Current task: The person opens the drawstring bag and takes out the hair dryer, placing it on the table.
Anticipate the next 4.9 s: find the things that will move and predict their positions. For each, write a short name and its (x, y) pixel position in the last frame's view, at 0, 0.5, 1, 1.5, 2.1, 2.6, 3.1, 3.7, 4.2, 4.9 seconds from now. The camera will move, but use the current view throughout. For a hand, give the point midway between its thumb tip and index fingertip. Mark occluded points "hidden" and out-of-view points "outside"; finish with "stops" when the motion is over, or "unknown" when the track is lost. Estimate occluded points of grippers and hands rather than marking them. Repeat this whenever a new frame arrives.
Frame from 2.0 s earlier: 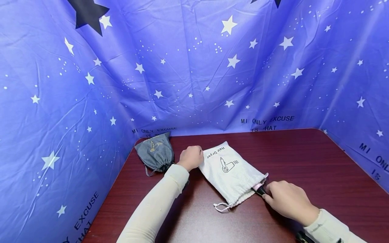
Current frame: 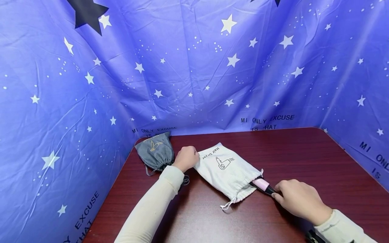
right hand: (281, 198) (281, 197) (284, 196) (286, 196) (289, 197) (285, 196) (285, 195) (289, 198) (291, 198) (294, 198)

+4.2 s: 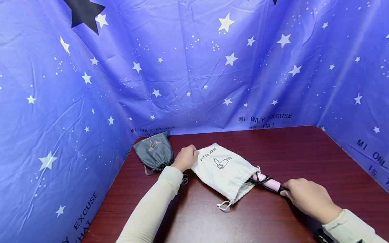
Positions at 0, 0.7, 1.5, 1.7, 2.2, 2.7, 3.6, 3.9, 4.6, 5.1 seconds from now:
right hand: (289, 196) (291, 196) (295, 197) (296, 197) (299, 197) stops

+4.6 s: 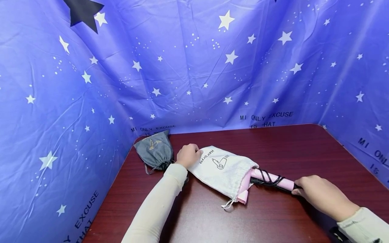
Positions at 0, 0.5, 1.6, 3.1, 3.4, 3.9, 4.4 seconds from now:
pink hair dryer with black cord: (259, 175) (260, 175) (263, 177) (265, 179) stops
left hand: (206, 153) (203, 153) (202, 155) (202, 160) stops
right hand: (301, 195) (302, 196) (307, 200) (312, 203) (313, 203) (314, 204) (317, 207)

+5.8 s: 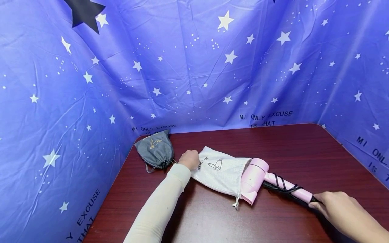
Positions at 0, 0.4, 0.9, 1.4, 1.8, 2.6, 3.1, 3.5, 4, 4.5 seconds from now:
pink hair dryer with black cord: (272, 180) (274, 180) (278, 177) (280, 175) (280, 174) (284, 168) (287, 165) (289, 161) (291, 157) (292, 154)
left hand: (201, 159) (198, 158) (198, 159) (198, 159) (199, 158) (202, 159) (207, 163) (211, 167) (215, 174) (215, 175)
right hand: (321, 208) (324, 208) (327, 207) (329, 205) (329, 202) (331, 196) (330, 193) (329, 191) (329, 188) (329, 184)

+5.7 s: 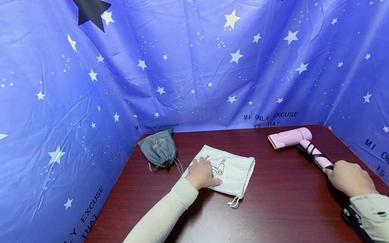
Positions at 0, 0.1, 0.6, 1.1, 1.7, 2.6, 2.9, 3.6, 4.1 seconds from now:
white drawstring bag: (222, 170) (222, 170) (222, 170) (222, 170) (222, 170) (222, 170) (223, 171) (234, 169) (246, 168)
left hand: (219, 175) (219, 175) (219, 175) (219, 175) (219, 174) (215, 175) (215, 175) (226, 172) (234, 171)
right hand: (338, 174) (338, 173) (336, 167) (335, 164) (319, 161) (243, 179) (243, 183) (254, 181) (264, 179)

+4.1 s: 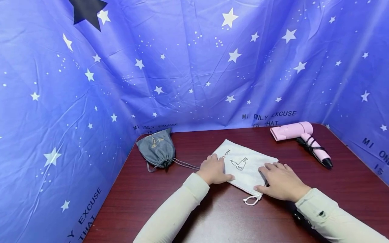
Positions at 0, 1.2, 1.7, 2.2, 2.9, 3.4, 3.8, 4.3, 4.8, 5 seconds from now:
white drawstring bag: (244, 167) (261, 164) (266, 163) (271, 162) stops
left hand: (232, 170) (248, 168) (252, 167) (257, 165) (262, 164) (262, 164) (248, 158) (232, 158) (213, 157) (207, 157)
right hand: (263, 179) (278, 177) (284, 176) (289, 175) (294, 175) (293, 174) (293, 174) (281, 170) (252, 169) (244, 171)

